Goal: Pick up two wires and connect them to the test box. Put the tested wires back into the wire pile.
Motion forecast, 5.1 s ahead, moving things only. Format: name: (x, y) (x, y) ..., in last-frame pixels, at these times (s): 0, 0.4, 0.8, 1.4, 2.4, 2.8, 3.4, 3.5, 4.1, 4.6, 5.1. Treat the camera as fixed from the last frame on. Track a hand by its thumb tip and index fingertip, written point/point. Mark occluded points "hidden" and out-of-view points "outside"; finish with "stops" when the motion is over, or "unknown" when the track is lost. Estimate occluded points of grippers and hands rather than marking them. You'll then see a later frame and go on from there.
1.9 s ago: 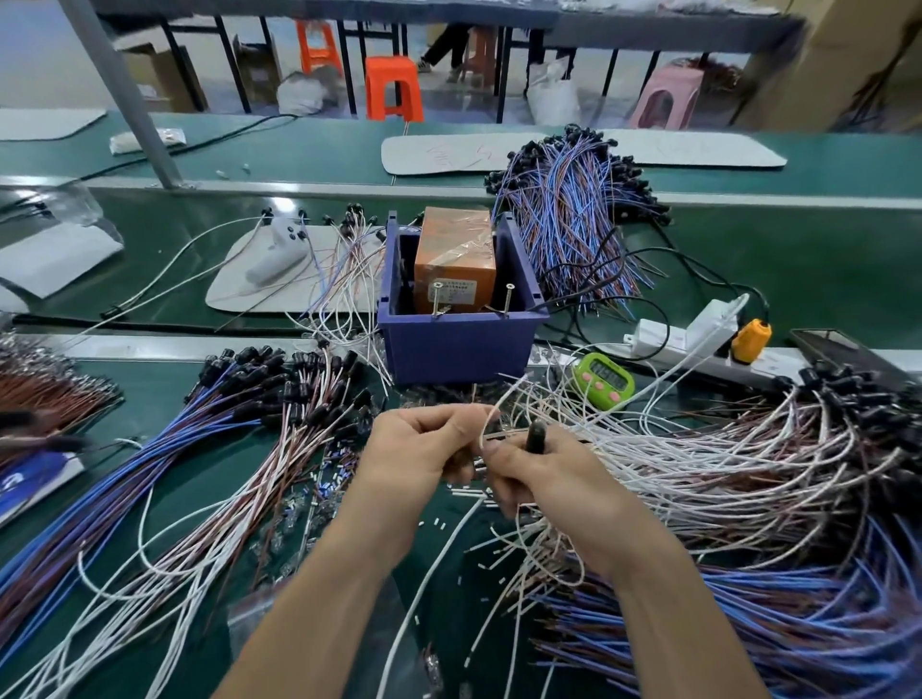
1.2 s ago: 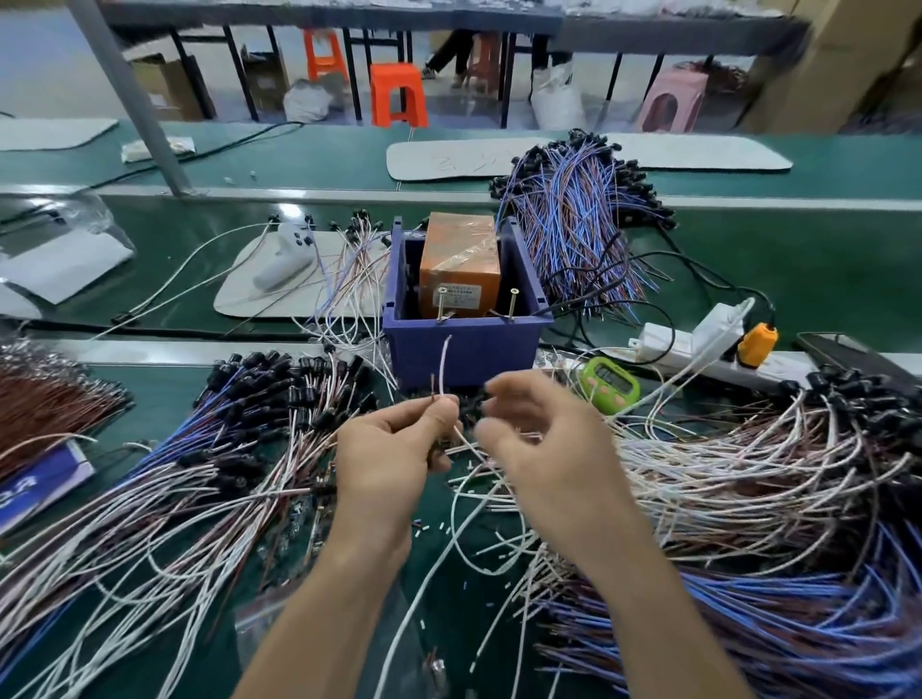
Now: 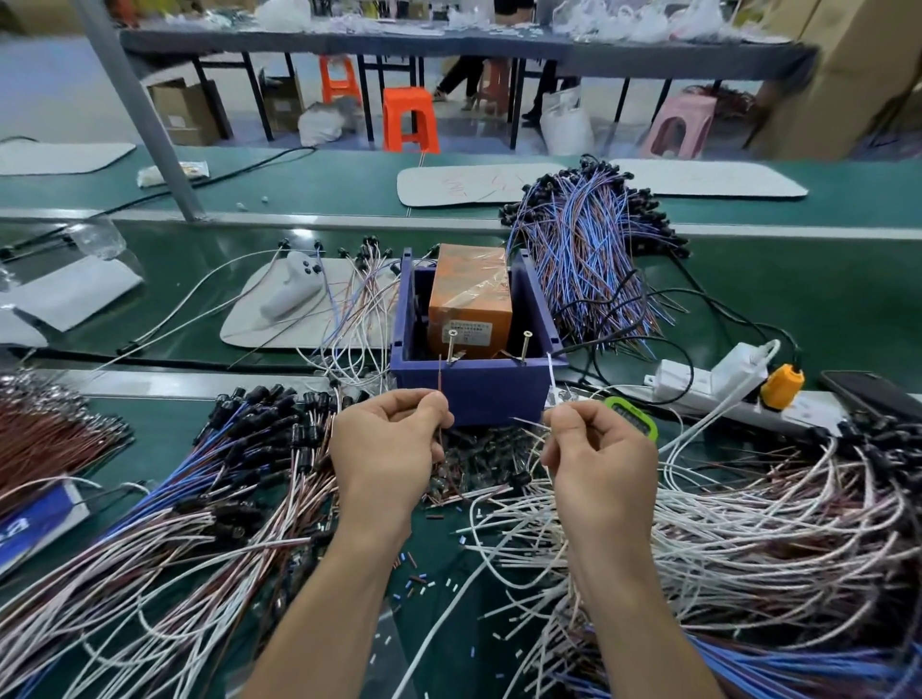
white and brown wire pair with black lamp socket: (504, 486) (512, 483) (511, 483) (511, 482) (613, 571) (692, 540) (542, 457) (571, 510) (778, 497) hidden hidden
left hand: (439, 400)/(446, 406) (446, 394)/(453, 401) (436, 392)/(444, 399) (432, 394)/(439, 399) (577, 608)/(603, 597) (569, 546)/(579, 541) (622, 528)/(589, 428) (633, 525)/(592, 384) (672, 502)/(711, 508) (758, 560)/(754, 489) (745, 579)/(727, 467)
right hand: (559, 406)/(542, 432) (562, 402)/(546, 412) (556, 401)/(542, 412) (566, 399)/(553, 408) (679, 436)/(677, 438) (763, 469)/(757, 474) (509, 503)/(476, 493) (560, 451)/(541, 469) (864, 451)/(842, 513) (921, 469)/outside (757, 479)/(749, 502)

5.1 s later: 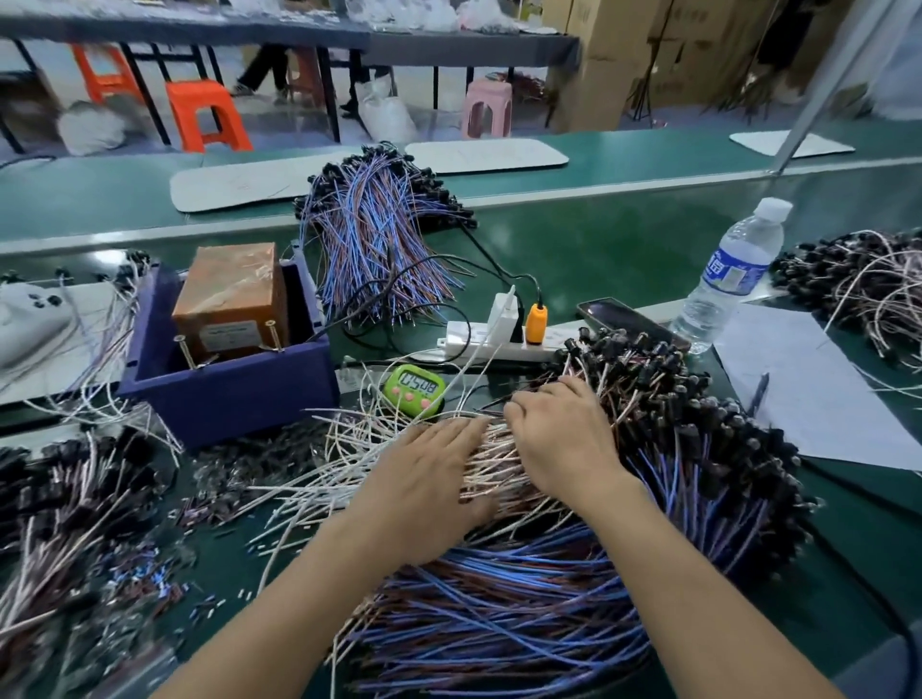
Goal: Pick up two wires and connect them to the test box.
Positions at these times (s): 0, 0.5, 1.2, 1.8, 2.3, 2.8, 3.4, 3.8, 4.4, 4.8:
white and brown wire pair with black lamp socket: hidden hidden hidden hidden hidden hidden (4, 615) (7, 559) (220, 507) (229, 524)
left hand: (506, 488)/(488, 400) (455, 502)/(451, 436) (596, 489)/(554, 372) (563, 490)/(590, 391) (528, 499)/(540, 392) (248, 521)/(270, 468) outside outside (87, 603)/(85, 590) outside
right hand: (517, 403)/(518, 424) (538, 395)/(515, 395) (652, 485)/(634, 502) (618, 495)/(609, 513) (541, 497)/(521, 509) (276, 510)/(230, 513) (30, 631)/(18, 626) (68, 530)/(45, 529) (357, 356)/(333, 386) (404, 369)/(389, 405)

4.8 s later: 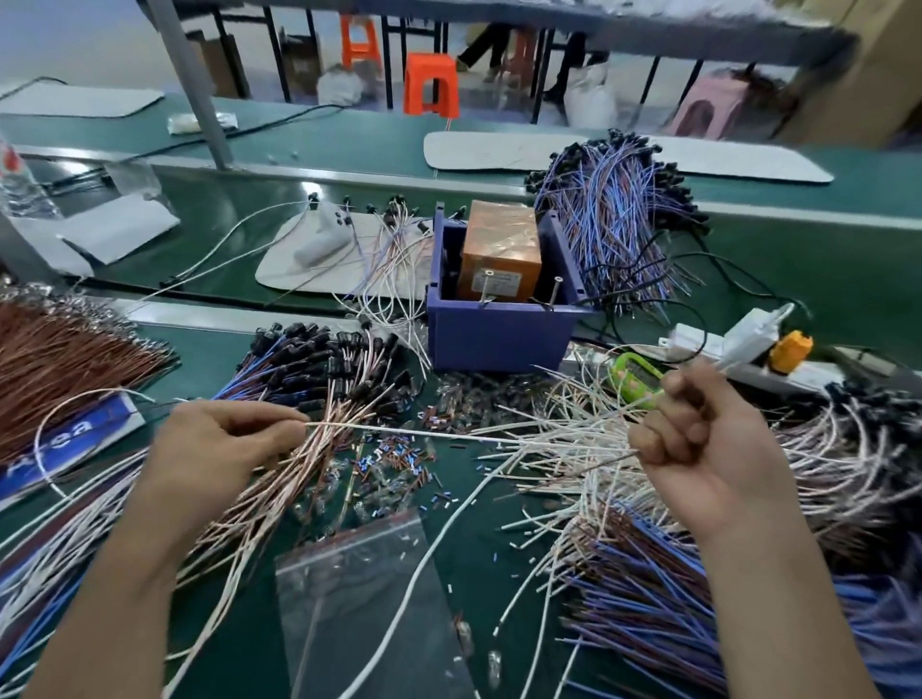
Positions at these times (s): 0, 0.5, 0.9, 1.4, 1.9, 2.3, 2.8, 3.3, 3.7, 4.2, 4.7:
white and brown wire pair with black lamp socket: (504, 440) (503, 439) (503, 468) (555, 474) (533, 459) (520, 459) (556, 439) (544, 449) (530, 458) (540, 464) (552, 474)
left hand: (308, 437)/(310, 415) (275, 411)/(263, 386) (276, 400)/(274, 399) (510, 486)/(525, 471) (385, 470)/(395, 451) (299, 411)/(314, 403) (488, 443)/(505, 447) (512, 446)/(527, 435) (503, 428)/(514, 432) (448, 463)/(477, 412) (433, 426)/(440, 439)
right hand: (684, 356)/(677, 386) (685, 391)/(687, 412) (687, 428)/(716, 457) (704, 415)/(722, 439) (741, 421)/(769, 449) (737, 422)/(755, 444) (716, 416)/(713, 444) (665, 412)/(654, 441) (515, 444)/(487, 451) (527, 426)/(507, 449) (567, 409)/(546, 424)

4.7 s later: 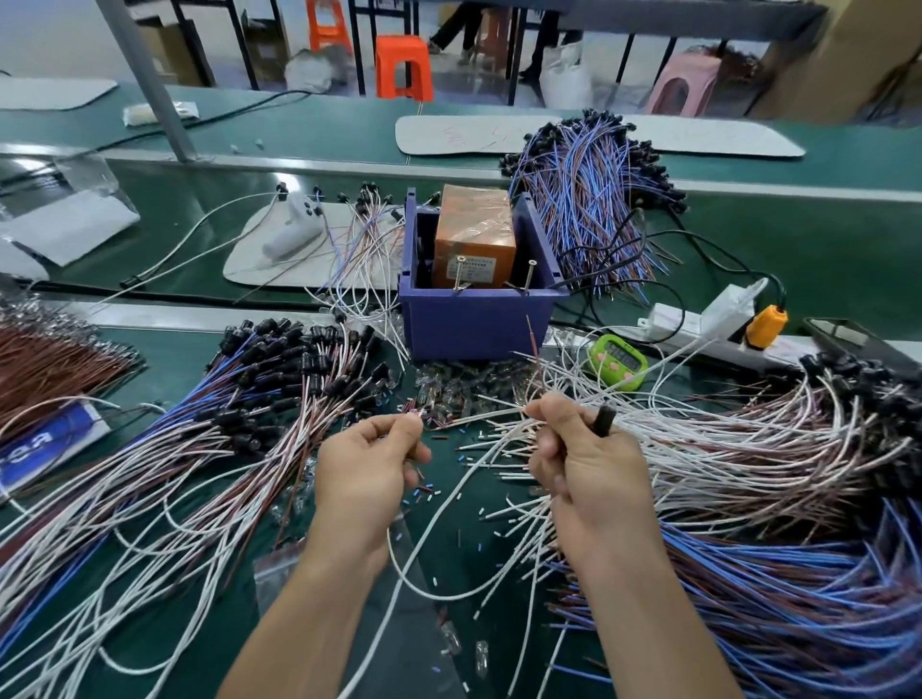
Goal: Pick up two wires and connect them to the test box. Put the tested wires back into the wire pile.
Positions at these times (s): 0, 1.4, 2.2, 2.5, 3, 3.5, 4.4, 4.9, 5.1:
white and brown wire pair with black lamp socket: (533, 461) (539, 408) (535, 404) (541, 405) (559, 407) (754, 428) hidden hidden hidden
left hand: (411, 419)/(418, 432) (445, 316)/(450, 326) (441, 315)/(446, 324) (440, 317)/(445, 325) (543, 354)/(556, 365) (624, 396)/(627, 389) (562, 413)/(586, 411) (376, 395)/(386, 379) (307, 421)/(305, 396)
right hand: (545, 395)/(525, 411) (546, 352)/(540, 362) (545, 342)/(545, 353) (549, 342)/(549, 352) (551, 392)/(535, 422) (871, 362)/(902, 440) (721, 373)/(743, 404) (471, 406)/(460, 397) (390, 410)/(388, 414)

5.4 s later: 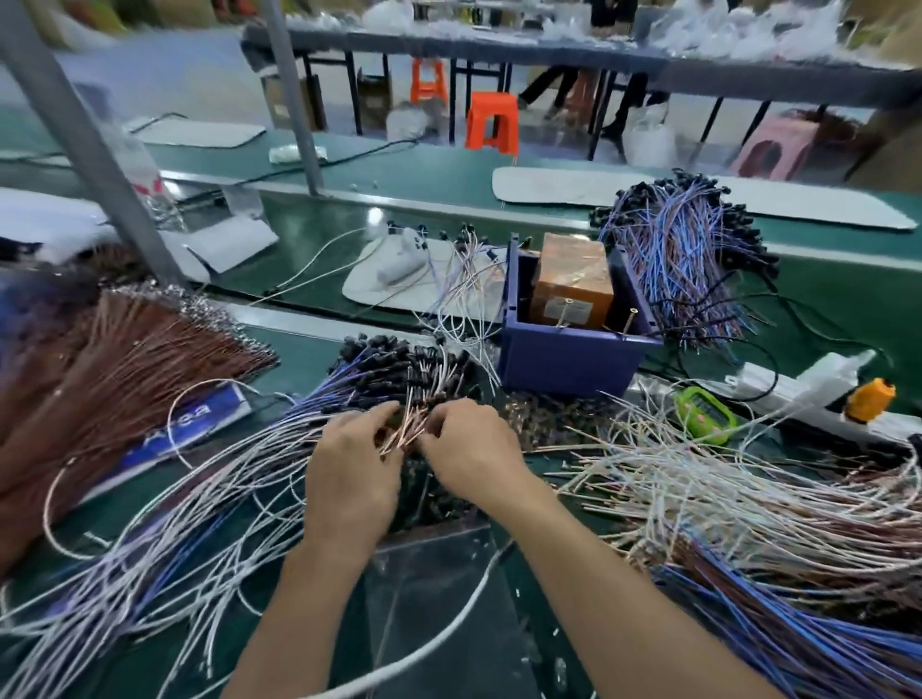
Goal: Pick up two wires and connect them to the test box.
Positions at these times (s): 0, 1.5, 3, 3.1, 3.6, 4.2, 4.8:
white and brown wire pair with black lamp socket: (412, 428) (570, 439) (630, 458) (614, 454) (635, 439) (608, 454) (584, 466)
left hand: (398, 448)/(391, 395) (449, 448)/(458, 437) (569, 460)/(581, 429) (531, 457)/(546, 436) (623, 438)/(619, 424) (556, 477)/(583, 468) (565, 445)/(563, 460)
right hand: (426, 436)/(425, 441) (709, 389)/(717, 387) (733, 431)/(752, 435) (737, 430)/(756, 435) (707, 437)/(736, 435) (669, 450)/(713, 438) (568, 469)/(560, 453)

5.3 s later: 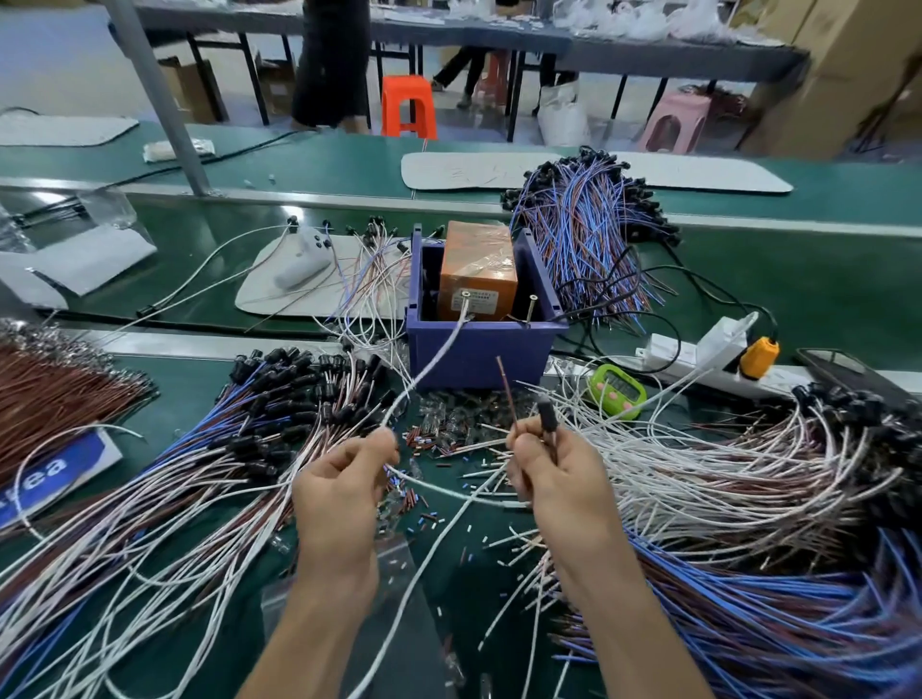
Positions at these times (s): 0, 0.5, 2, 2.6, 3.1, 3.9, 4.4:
white and brown wire pair with black lamp socket: (483, 499) (453, 527) (502, 501) (514, 499) (513, 495) (522, 466) (626, 566)
left hand: (392, 427)/(401, 456) (247, 412)/(283, 403) (440, 357)/(446, 353) (456, 358)/(464, 347) (458, 361)/(467, 348) (474, 399)/(487, 409) (507, 409)/(534, 419)
right hand: (519, 438)/(503, 446) (536, 444)/(522, 450) (561, 391)/(562, 396) (563, 388)/(566, 395) (559, 379)/(568, 385) (519, 418)/(522, 434) (705, 418)/(656, 469)

